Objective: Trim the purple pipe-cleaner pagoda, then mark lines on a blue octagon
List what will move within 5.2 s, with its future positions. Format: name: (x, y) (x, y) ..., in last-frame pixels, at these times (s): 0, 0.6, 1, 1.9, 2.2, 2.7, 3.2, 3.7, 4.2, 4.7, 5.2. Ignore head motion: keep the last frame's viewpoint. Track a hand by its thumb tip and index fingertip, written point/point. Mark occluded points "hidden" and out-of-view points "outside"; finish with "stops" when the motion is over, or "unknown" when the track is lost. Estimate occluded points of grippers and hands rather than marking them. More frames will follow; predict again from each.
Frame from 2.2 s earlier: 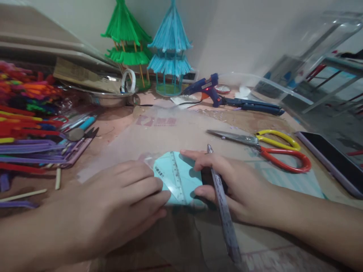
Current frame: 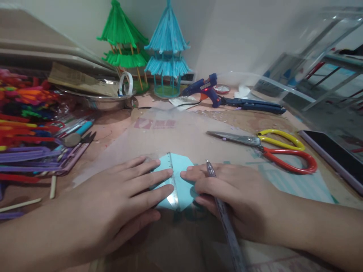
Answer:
purple pen: (224, 215) (224, 215) (224, 217) (223, 215) (223, 216) (223, 217) (289, 215) (213, 137) (212, 130) stops
left hand: (151, 204)/(175, 188) (152, 205)/(175, 189) (153, 206)/(173, 191) (155, 205)/(172, 191) (156, 204)/(172, 189) (154, 206)/(173, 190) (157, 205)/(173, 195) stops
right hand: (200, 194)/(198, 200) (201, 193)/(200, 200) (201, 192)/(200, 201) (201, 192)/(198, 201) (201, 192)/(199, 201) (201, 194)/(198, 200) (217, 190)/(222, 191) (167, 145)/(179, 141) (171, 143)/(185, 144) stops

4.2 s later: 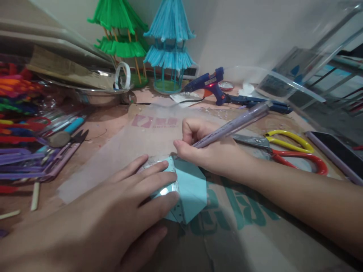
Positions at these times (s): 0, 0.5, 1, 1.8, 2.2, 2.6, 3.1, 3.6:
light blue paper octagon: (181, 190) (182, 189) (183, 189) (182, 189) (181, 191) (177, 198) stops
clear triangle ruler: (171, 188) (172, 187) (172, 187) (172, 187) (170, 193) (165, 209) stops
purple pen: (224, 131) (223, 131) (222, 132) (221, 132) (250, 111) hidden (212, 133) (214, 146)
left hand: (155, 216)/(183, 203) (155, 217)/(183, 203) (156, 217)/(180, 203) (155, 214)/(180, 202) (167, 215)/(182, 189) (162, 190)/(155, 201) (153, 189)/(168, 191) (152, 188)/(163, 203)
right hand: (174, 144)/(191, 146) (173, 146)/(190, 147) (172, 146)/(190, 147) (173, 146)/(190, 147) (170, 134)/(206, 140) unknown

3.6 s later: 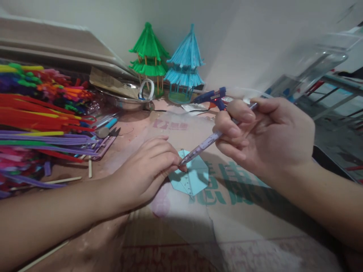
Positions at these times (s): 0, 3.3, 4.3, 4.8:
clear triangle ruler: (183, 178) (179, 169) (178, 180) (178, 174)
purple pen: (216, 137) hidden (220, 174) (218, 157)
left hand: (175, 163)/(181, 174) (173, 177)/(184, 155) (178, 192)/(186, 158) (166, 162)/(180, 165)

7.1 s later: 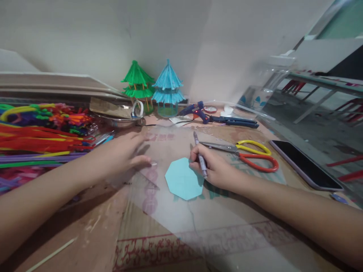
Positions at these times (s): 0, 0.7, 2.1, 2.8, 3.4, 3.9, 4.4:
light blue paper octagon: (184, 178) (182, 174) (182, 184) (181, 181) (187, 188) stops
clear triangle ruler: (142, 175) (141, 212) hidden hidden (182, 199) (178, 190) (178, 186)
purple pen: (200, 155) (193, 151) (197, 159) (197, 157) (200, 167) (202, 169) (202, 170)
translucent plastic sheet: (190, 178) (183, 184) (198, 185) stops
left hand: (150, 160)/(151, 144) (127, 163)/(130, 168) unknown
right hand: (191, 166)/(194, 162) (187, 162)/(189, 158) (183, 168)/(189, 169) (187, 167)/(191, 165) (195, 178)/(196, 172) (197, 179)/(196, 176) (197, 178)/(196, 176)

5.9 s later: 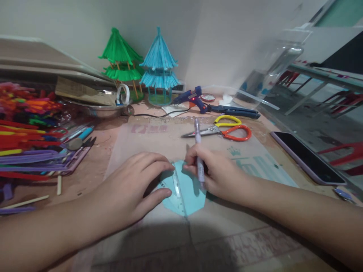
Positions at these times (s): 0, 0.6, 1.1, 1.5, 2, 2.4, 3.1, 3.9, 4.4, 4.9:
purple pen: (199, 153) (209, 165) stops
left hand: (169, 187)/(172, 173) (169, 185)/(174, 180) (169, 192)/(176, 193) (147, 189)/(173, 190) (172, 192)/(172, 185) (172, 190)/(176, 185) (173, 190)/(177, 185) stops
right hand: (187, 167)/(190, 167) (188, 170)/(201, 174) (186, 168)/(195, 176) stops

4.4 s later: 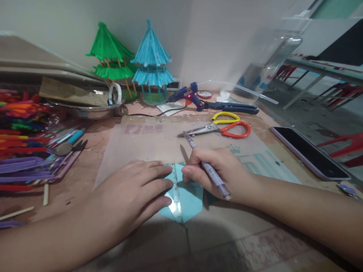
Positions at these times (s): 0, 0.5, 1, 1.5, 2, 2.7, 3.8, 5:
left hand: (169, 195)/(174, 187) (172, 196)/(173, 188) (166, 193)/(177, 187) (167, 197)/(181, 195) (163, 202)/(182, 204) (164, 201)/(183, 202) (166, 203)/(183, 201) (163, 195)/(183, 200)

